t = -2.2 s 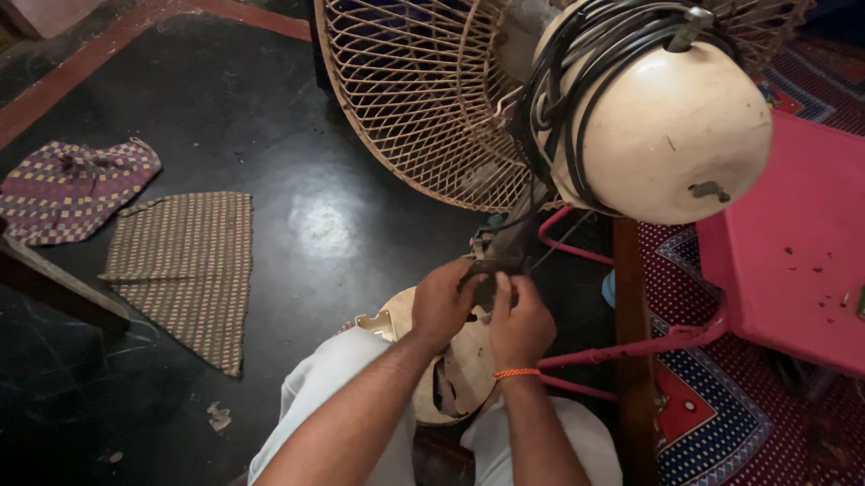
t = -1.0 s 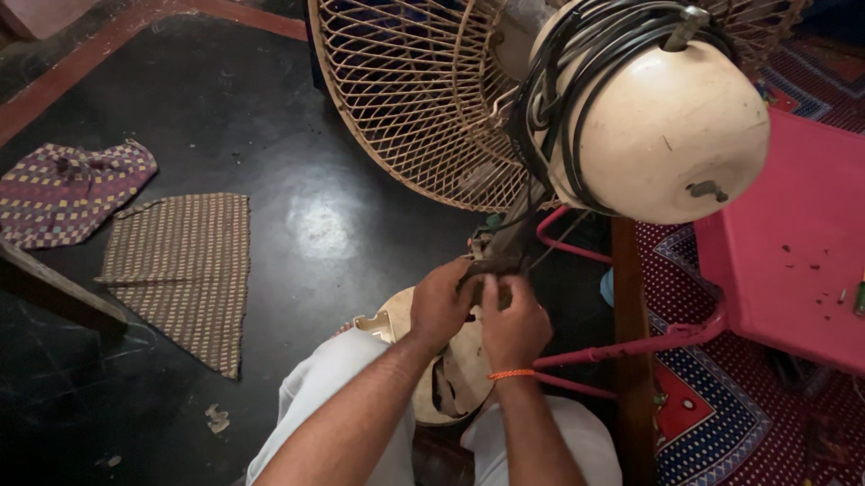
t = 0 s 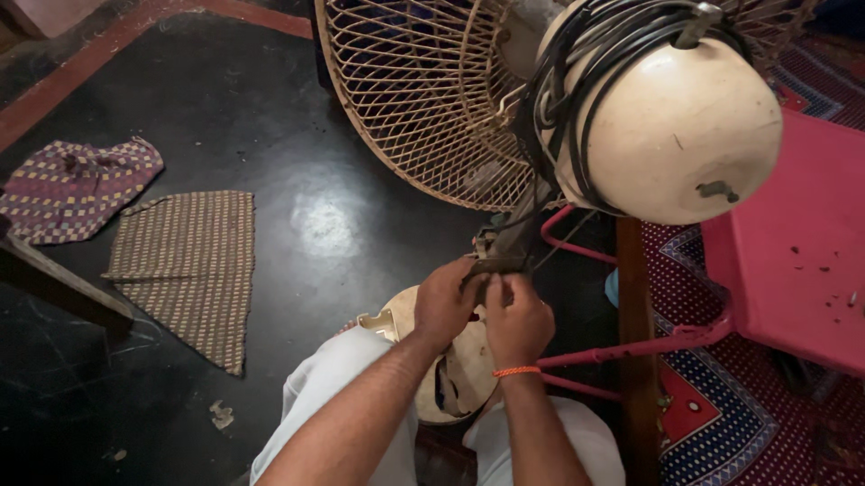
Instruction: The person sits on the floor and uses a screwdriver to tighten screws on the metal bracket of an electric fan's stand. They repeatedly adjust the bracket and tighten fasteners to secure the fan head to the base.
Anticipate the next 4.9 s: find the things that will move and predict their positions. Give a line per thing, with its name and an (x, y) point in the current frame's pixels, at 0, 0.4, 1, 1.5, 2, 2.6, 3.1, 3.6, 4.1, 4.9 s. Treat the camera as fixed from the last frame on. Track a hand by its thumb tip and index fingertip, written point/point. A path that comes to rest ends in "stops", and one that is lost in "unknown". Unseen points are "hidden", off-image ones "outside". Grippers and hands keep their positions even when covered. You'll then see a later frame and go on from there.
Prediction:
left hand: (483, 276)/(481, 266) (485, 275)/(484, 267) (484, 278)/(481, 271) (484, 277)/(483, 269) (487, 274)/(487, 265) (488, 274)/(489, 265) (491, 274)/(489, 266) (492, 277)/(492, 271) (490, 276)/(490, 267) (417, 248)/(443, 236)

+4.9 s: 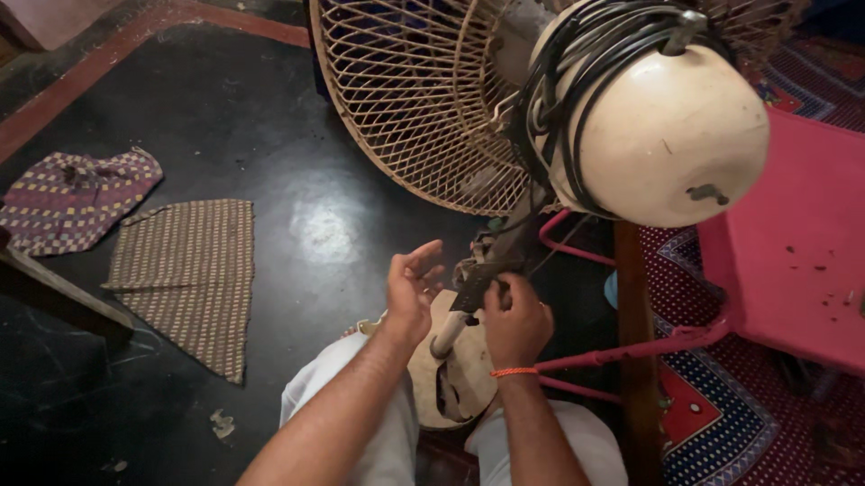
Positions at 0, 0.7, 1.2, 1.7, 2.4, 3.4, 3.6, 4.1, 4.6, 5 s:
long screwdriver with yellow shaft and green handle: outside outside outside (495, 428) (463, 398) (459, 402) (453, 400) (449, 399) (450, 400) (435, 397)
left hand: (410, 255)/(436, 242) (449, 269)/(413, 234) (459, 285)/(430, 250) (476, 307)/(494, 297) (483, 303)/(498, 293) (480, 295)/(490, 291) (479, 295)/(489, 293) (479, 291)/(490, 295) stops
right hand: (491, 283)/(500, 279) (714, 398)/(732, 395) outside (516, 449)/(527, 435) (499, 434)/(509, 426) (510, 433)/(496, 418) (504, 432)/(516, 409) (502, 426)/(516, 399) (483, 426)/(499, 406) (506, 424)/(506, 404)

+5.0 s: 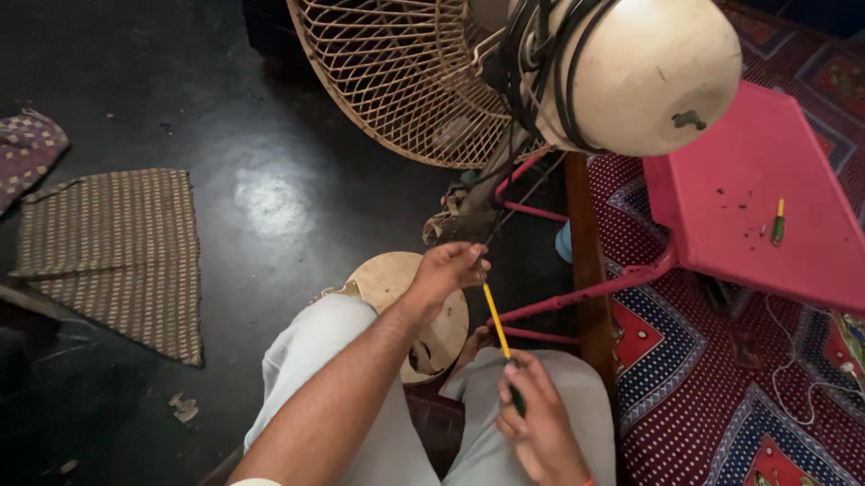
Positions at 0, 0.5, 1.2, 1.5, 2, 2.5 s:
right hand: (517, 369)/(514, 352) (518, 374)/(504, 359) (513, 374)/(499, 354) (514, 373)/(498, 354) (511, 374)/(507, 355) (521, 379)/(508, 369)

